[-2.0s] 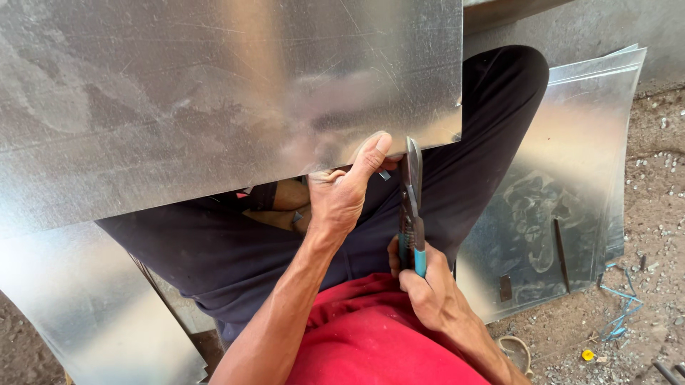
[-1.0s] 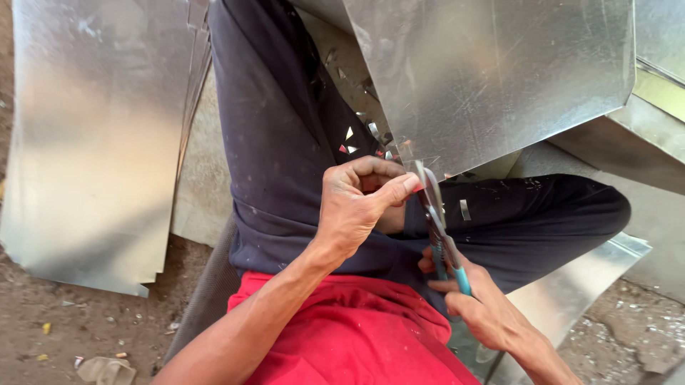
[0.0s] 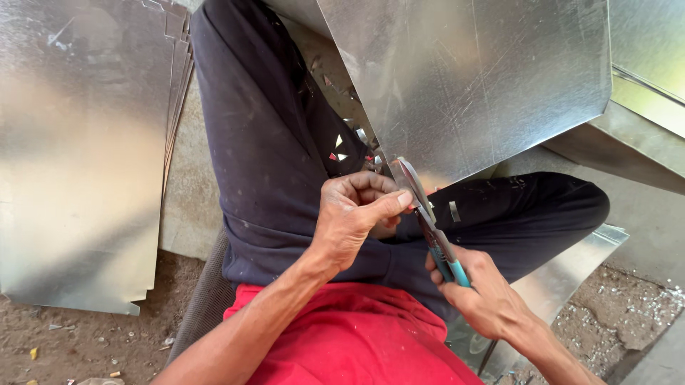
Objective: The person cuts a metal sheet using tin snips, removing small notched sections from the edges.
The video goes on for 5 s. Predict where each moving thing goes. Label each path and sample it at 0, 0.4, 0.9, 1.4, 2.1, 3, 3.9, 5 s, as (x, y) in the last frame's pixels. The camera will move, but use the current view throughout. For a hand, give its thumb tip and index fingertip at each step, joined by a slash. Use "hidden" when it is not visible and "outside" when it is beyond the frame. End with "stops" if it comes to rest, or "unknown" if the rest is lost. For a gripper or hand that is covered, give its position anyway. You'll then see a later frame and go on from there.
tin snips with teal handles: (432, 230) (434, 234) (465, 278) (502, 281) (515, 264) (489, 255) (477, 292) (444, 250)
rectangular shiny metal sheet: (471, 75) (477, 74) (449, 66) (495, 39) (507, 86) (484, 58) (453, 45) (448, 70)
left hand: (404, 199)/(402, 198) (388, 199)/(381, 190) (387, 178)/(391, 167) (524, 196)/(514, 182) (553, 220)/(544, 208) (539, 208)/(534, 198) (507, 193)/(507, 183) (415, 208)/(406, 172)
right hand: (450, 290)/(436, 272) (450, 289)/(446, 282) (452, 330)/(443, 322) (472, 332)/(460, 292) (486, 302)/(477, 291) (471, 303)/(458, 267) (471, 338)/(457, 328) (459, 308)/(437, 272)

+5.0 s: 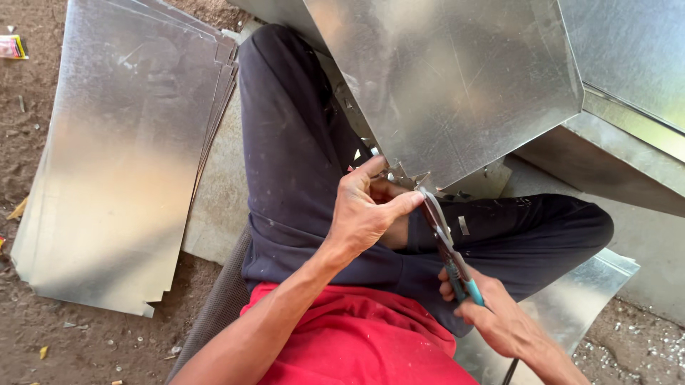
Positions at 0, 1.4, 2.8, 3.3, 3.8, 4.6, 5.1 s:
tin snips with teal handles: (449, 251) (366, 225) (439, 247) (441, 247) (473, 255) (471, 247) (455, 245)
rectangular shiny metal sheet: (449, 70) (135, 217) (158, 155) stops
rectangular shiny metal sheet: (632, 59) (632, 59) (570, 62) (560, 79) (452, 79) (439, 100) (412, 69)
left hand: (419, 199)/(413, 167) (187, 192)/(188, 190) (417, 178)/(418, 148) (426, 132)/(408, 166) (449, 165)/(457, 183) (483, 192)/(483, 188) (492, 171)/(473, 168)
right hand: (463, 309)/(443, 274) (381, 280)/(368, 274) (436, 308)/(422, 284) (440, 297)/(436, 293) (452, 312)/(442, 289) (442, 294)/(435, 279) (451, 298)/(449, 291)

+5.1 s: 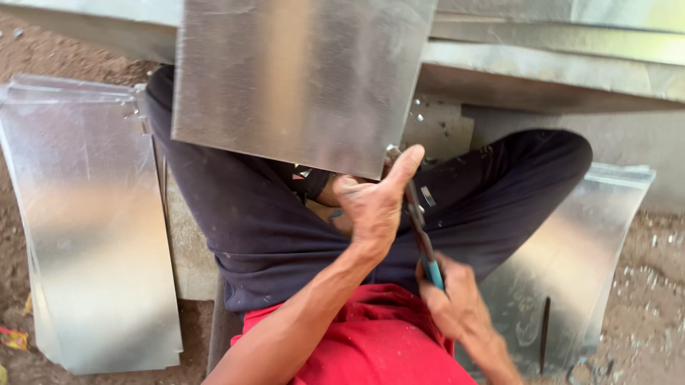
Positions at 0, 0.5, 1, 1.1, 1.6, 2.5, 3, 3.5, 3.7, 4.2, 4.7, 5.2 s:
tin snips with teal handles: (418, 227) (446, 240) (439, 225) (442, 227) (432, 225) (347, 214) (409, 238) (433, 256) (402, 247) (378, 223) (410, 247) (419, 249)
rectangular shiny metal sheet: (300, 75) (318, 61) (380, 74) (382, 81) (386, 84) (281, 69) (342, 68) (345, 74) (392, 69) (422, 77) (428, 41) (465, 28)
left hand: (412, 151)/(395, 153) (382, 179)/(379, 164) (448, 164)/(444, 157) (452, 165)/(448, 158) (444, 164)/(443, 160) (270, 201)/(250, 160) (368, 185)/(363, 177) (245, 118)/(240, 115) (277, 151)/(276, 146) (322, 178)/(291, 179) (348, 63)/(340, 108) (310, 153)/(318, 146)
right hand: (427, 282)/(426, 275) (433, 291)/(425, 285) (418, 280)/(411, 266) (423, 279)/(416, 267) (402, 276)/(397, 264) (380, 261)/(365, 244) (411, 296)/(407, 290) (437, 304)/(432, 303) (423, 300)/(409, 287) (400, 278)/(385, 263) (424, 303)/(425, 300) (424, 303)/(416, 301)

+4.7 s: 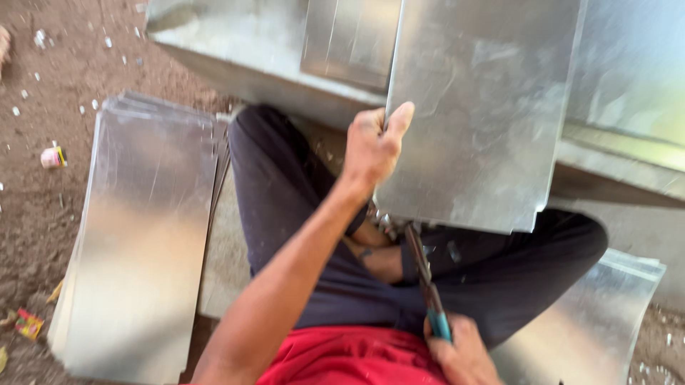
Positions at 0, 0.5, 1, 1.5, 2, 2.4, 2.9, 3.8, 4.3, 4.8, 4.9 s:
tin snips with teal handles: (426, 283) (434, 287) (407, 237) (410, 217) (455, 282) (451, 285) (438, 261) (496, 288) (501, 281) (449, 305) (443, 293)
rectangular shiny metal sheet: (478, 102) (513, 98) (444, 102) (439, 105) (461, 94) (473, 118) (515, 142) (424, 120) (423, 122) (440, 126) (442, 121)
left hand: (413, 107)/(396, 141) (363, 174)/(367, 171) (328, 200)/(326, 187) (332, 199)/(305, 200) (325, 95)/(325, 137) (439, 196)/(438, 199) (434, 197)/(435, 194) (515, 211)/(511, 210) (517, 212)/(512, 206) (416, 161)/(404, 165) (387, 172)/(375, 174)
right hand: (433, 341)/(433, 338) (432, 343)/(424, 339) (437, 285)/(416, 263) (447, 249)/(446, 248) (464, 336)/(460, 332) (454, 347)/(441, 330) (423, 313)/(415, 297) (474, 337)/(457, 309) (480, 328)/(469, 318) (454, 355)/(444, 339) (452, 350)/(434, 312)

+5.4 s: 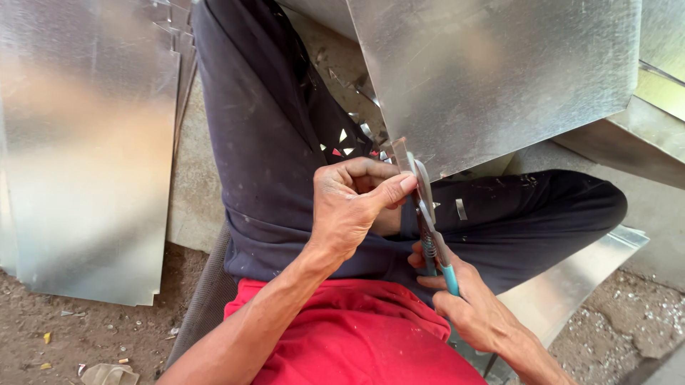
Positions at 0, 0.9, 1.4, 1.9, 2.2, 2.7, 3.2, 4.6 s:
tin snips with teal handles: (430, 230) (434, 225) (447, 264) (487, 275) (513, 257) (523, 255) (498, 271) (482, 280)
rectangular shiny metal sheet: (492, 70) (488, 65) (498, 57) outside (495, 55) (495, 70) (500, 38) (482, 19)
left hand: (409, 178)/(407, 174) (414, 193)/(406, 192) (401, 164)/(402, 151) (495, 172)/(482, 171) (555, 213)/(550, 202) (554, 216)/(548, 202) (557, 201)/(554, 187) (564, 219)/(553, 203)
right hand: (442, 301)/(417, 240) (443, 276)/(441, 273) (448, 311)/(448, 307) (460, 319)/(450, 299) (481, 302)/(471, 263) (493, 293)/(483, 282) (481, 322)/(463, 283) (468, 331)/(455, 319)

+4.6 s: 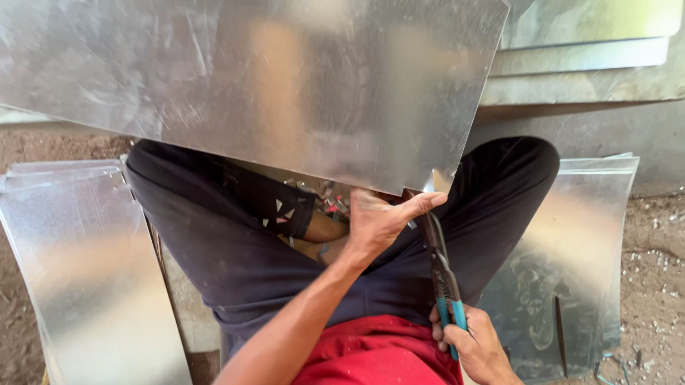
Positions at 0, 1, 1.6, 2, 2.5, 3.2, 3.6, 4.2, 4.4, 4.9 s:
tin snips with teal handles: (442, 273) (418, 273) (425, 243) (423, 240) (410, 239) (417, 218) (296, 250) (304, 270) (319, 264) (383, 243)
rectangular shiny metal sheet: (262, 80) (231, 91) (246, 109) (244, 116) (251, 115) (190, 133) (24, 296) outside stops
rectangular shiny metal sheet: (589, 21) (589, 21) (589, 21) (589, 21) (589, 21) (589, 21) (589, 21) (589, 21) (589, 21) outside
left hand: (435, 197)/(421, 186) (333, 175)/(346, 181) (327, 219)/(331, 210) (322, 230)/(316, 207) (328, 228)/(304, 202) (129, 152)/(176, 178) (112, 323)/(107, 321) (110, 252)/(102, 238) (166, 134)/(153, 112) (233, 65)/(222, 96)
right hand: (446, 331)/(432, 323) (441, 326)/(428, 321) (447, 297)/(431, 266) (452, 289)/(429, 257) (445, 283)/(425, 261) (458, 295)/(427, 282) (339, 306)/(322, 301) (340, 317)/(328, 313) (352, 315)/(338, 309) (393, 303)/(377, 289)

